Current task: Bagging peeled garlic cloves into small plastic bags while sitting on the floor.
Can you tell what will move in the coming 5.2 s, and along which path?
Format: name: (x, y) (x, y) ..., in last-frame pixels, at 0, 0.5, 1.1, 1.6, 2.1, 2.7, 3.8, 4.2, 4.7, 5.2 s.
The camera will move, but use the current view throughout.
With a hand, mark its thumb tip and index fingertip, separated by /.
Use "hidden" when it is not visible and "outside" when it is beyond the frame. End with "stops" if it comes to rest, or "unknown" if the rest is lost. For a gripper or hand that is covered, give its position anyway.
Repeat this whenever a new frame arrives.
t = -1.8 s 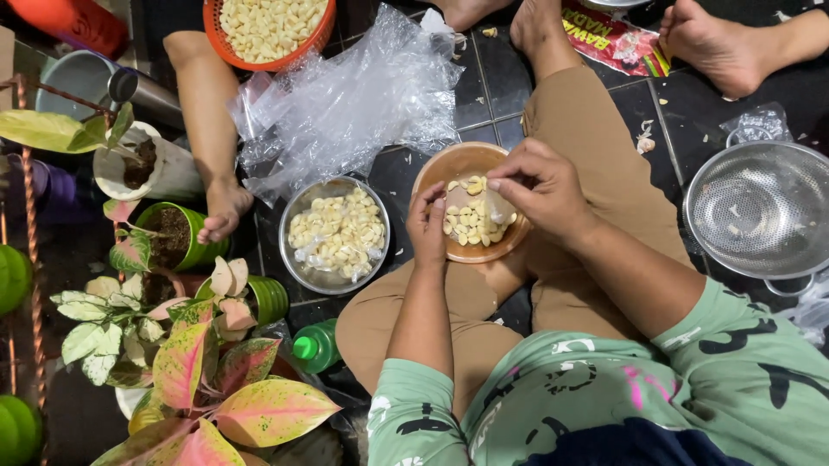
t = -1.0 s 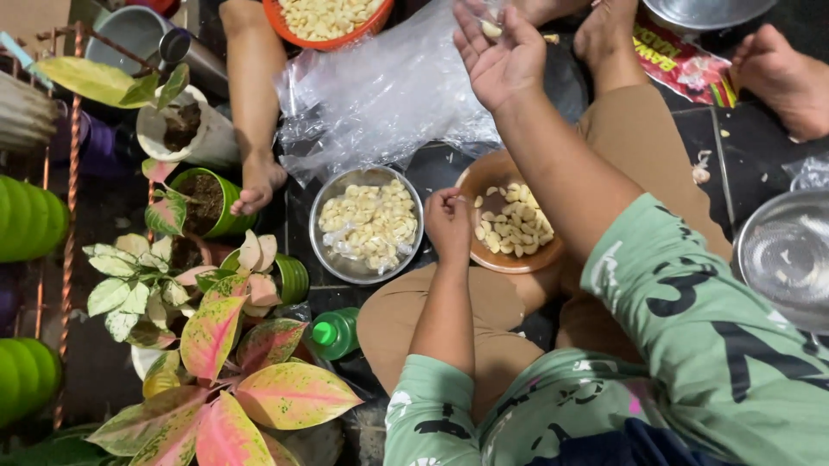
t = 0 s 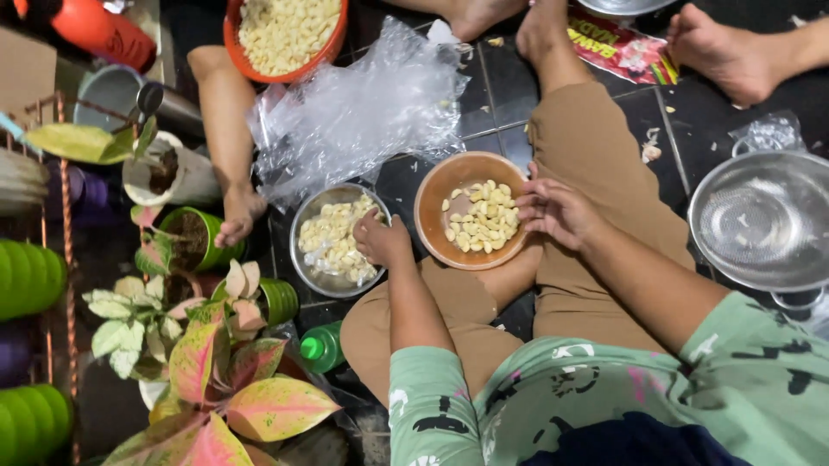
orange plastic bowl: (475, 211) (475, 211) (475, 211) (475, 211) (475, 211) (475, 211) (491, 222) (499, 225) (640, 347) (635, 340)
empty clear plastic bag: hidden hidden (513, 146) (517, 234) (509, 198) (512, 170) hidden hidden hidden hidden
small clear bag of garlic: hidden hidden hidden hidden hidden hidden hidden (370, 240) (363, 254) (308, 367)
left hand: (393, 217)/(376, 211) (376, 87)/(324, 76) (511, 173)/(503, 159) (488, 280)/(493, 278) (480, 258)/(482, 253) (349, 255)/(346, 240) (405, 242)/(389, 230) (396, 245)/(381, 228) (359, 262)/(348, 242) (287, 383)/(265, 355)
right hand: (541, 186)/(525, 185) (512, 183)/(500, 183) (546, 152)/(498, 178) (554, 163)/(533, 157) (533, 171)/(536, 164) (517, 154)/(522, 147) (503, 175)/(515, 154) (533, 190)/(538, 182) (655, 297)/(644, 294) (660, 293)/(650, 288)

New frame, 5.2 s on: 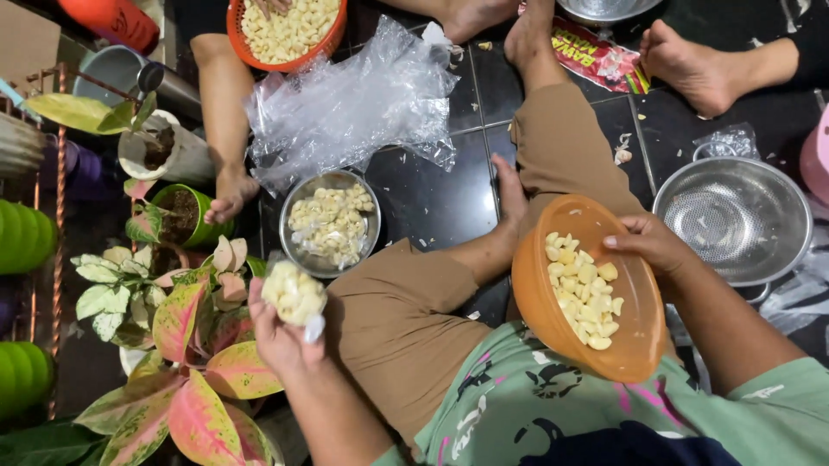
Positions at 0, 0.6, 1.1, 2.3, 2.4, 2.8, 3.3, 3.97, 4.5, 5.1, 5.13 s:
orange plastic bowl: (588, 287) (577, 292) (580, 286) (505, 290) stops
small clear bag of garlic: (294, 295) (344, 328) (415, 320) (476, 279) (474, 280) (499, 265) (522, 321) (512, 323) (503, 317) (509, 320) (510, 321)
left hand: (275, 306)/(256, 281) (329, 335)/(319, 306) (394, 314)/(403, 291) (461, 285)/(440, 261) (461, 285)/(441, 263) (491, 305)/(468, 258) (507, 301)/(512, 298) (498, 314)/(502, 316) (463, 315)/(463, 314) (526, 347)/(495, 317) (527, 347)/(501, 313)
right hand: (609, 243)/(602, 242) (596, 246)/(591, 247) (604, 243)/(602, 244) (508, 321)/(501, 255) (499, 337)/(491, 260) (518, 274)/(512, 268) (530, 290)/(517, 259) (525, 328)/(511, 312) (511, 320)/(514, 315) (526, 311)/(517, 307) (526, 323)/(509, 300)

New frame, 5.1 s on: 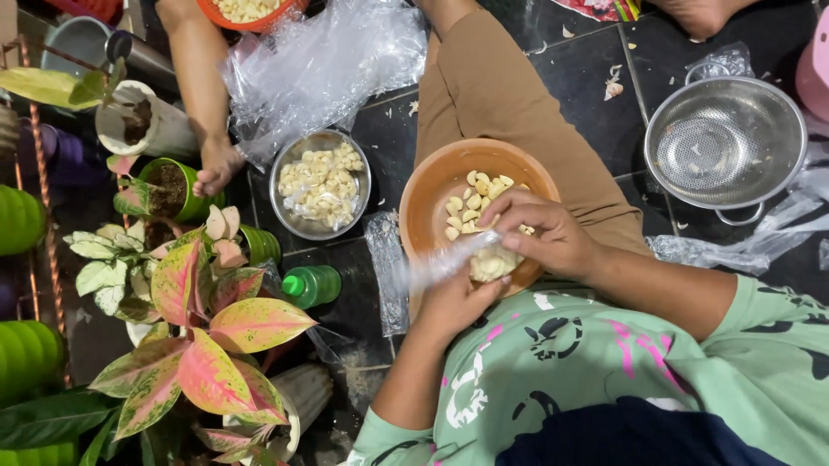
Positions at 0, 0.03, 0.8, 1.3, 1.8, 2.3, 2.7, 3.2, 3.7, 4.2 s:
small clear bag of garlic: (490, 260) (490, 260) (493, 255) (458, 235) (431, 219) (482, 221) (493, 228) (473, 228) (394, 38) (259, 30)
left hand: (509, 285)/(480, 262) (509, 284)/(484, 257) (502, 283)/(490, 240) (443, 278)/(404, 243) (441, 235)/(418, 190) (491, 241)/(472, 201) (464, 217)/(472, 216) (507, 263)/(465, 164) (369, 112)/(373, 93) (286, 35)/(285, 29)
right hand: (501, 245)/(494, 244) (502, 256)/(486, 238) (491, 265)/(482, 253) (595, 130)/(592, 129) (511, 206)/(511, 173) (517, 220)/(512, 204) (520, 209)/(526, 213) (524, 197)/(522, 203) (527, 186)/(527, 143) (505, 176)/(506, 140)

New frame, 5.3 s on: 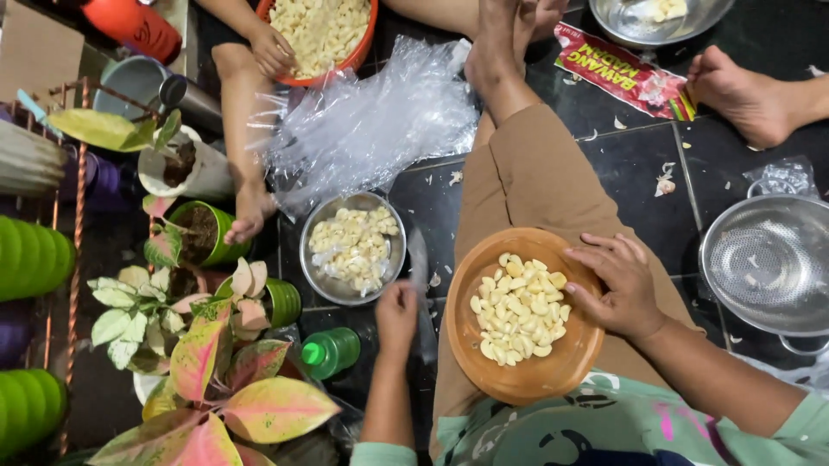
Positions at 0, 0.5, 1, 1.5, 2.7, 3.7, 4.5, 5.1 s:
orange plastic bowl: (525, 316) (524, 319) (518, 309) (515, 317) (544, 365) stops
empty clear plastic bag: (421, 287) (350, 87) hidden hidden hidden hidden hidden hidden
small clear bag of garlic: hidden hidden (378, 222) (370, 225) (511, 336) (564, 392) (561, 394) (571, 408)
left hand: (412, 292)/(413, 291) (340, 129)/(324, 97) (390, 244)/(370, 211) (371, 231)/(367, 225) (503, 332)/(510, 313) (551, 381)/(553, 377) (535, 363)/(539, 372) (563, 383)/(564, 380)
right hand: (563, 284)/(566, 253) (562, 283)/(564, 255) (556, 274)/(563, 234) (559, 278)/(564, 243) (565, 401)/(562, 380) (572, 406)/(574, 387) (570, 405)/(578, 400) (594, 412)/(572, 382)

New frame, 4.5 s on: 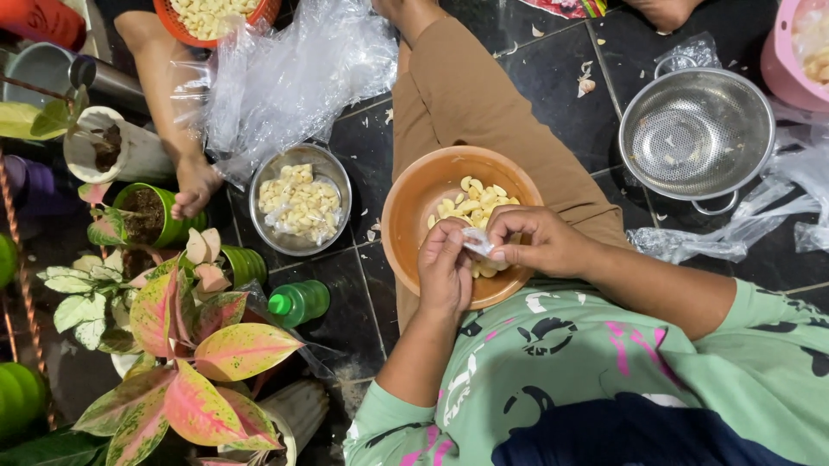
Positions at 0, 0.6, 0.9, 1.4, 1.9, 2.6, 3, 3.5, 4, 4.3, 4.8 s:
small clear bag of garlic: (482, 251) (487, 255) (471, 245) (477, 218) (533, 181) (469, 234) (464, 241) (457, 250) (524, 174) (414, 118) (274, 58)
left hand: (457, 231)/(464, 241) (487, 246)/(487, 243) (434, 233)/(441, 240) (341, 233)/(336, 244) (414, 253)/(396, 225) (445, 229)/(451, 226) (435, 239)/(435, 235) (447, 249)/(448, 238) (481, 244)/(478, 212) (391, 188)/(377, 159) (305, 96)/(301, 62)
right hand: (492, 259)/(499, 255) (498, 244)/(478, 226) (494, 256)/(466, 190) (508, 214)/(508, 190) (543, 207)/(542, 143) (489, 226)/(486, 220) (493, 220)/(486, 222) (467, 255)/(462, 254) (523, 165)/(517, 180) (519, 157)/(513, 127) (510, 182)/(498, 148)

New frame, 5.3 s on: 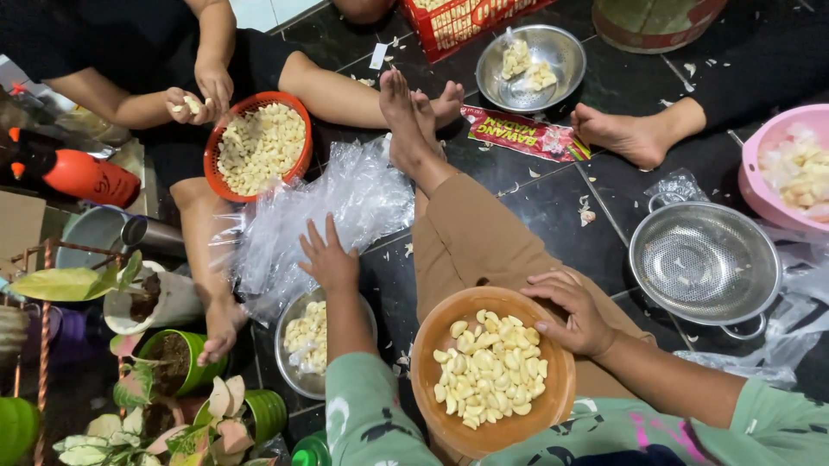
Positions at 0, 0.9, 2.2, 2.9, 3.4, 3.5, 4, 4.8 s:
orange plastic bowl: (492, 371) (503, 381) stops
small clear bag of garlic: hidden (342, 340) (488, 371) (525, 394) (526, 420) (525, 424) (528, 410) (555, 433)
left hand: (354, 250)/(329, 215) (350, 354)/(325, 345) (469, 375)/(459, 335) (514, 381)/(510, 386) (510, 410)/(507, 415) (504, 416)/(503, 422) (549, 445)/(496, 358) (561, 452)/(556, 396)
right hand: (535, 327)/(522, 292) (537, 329)/(527, 298) (526, 386)/(513, 362) (514, 408)/(510, 370) (522, 414)/(520, 403) (522, 415)/(523, 405) (528, 392)/(530, 400) (537, 344)/(532, 354)

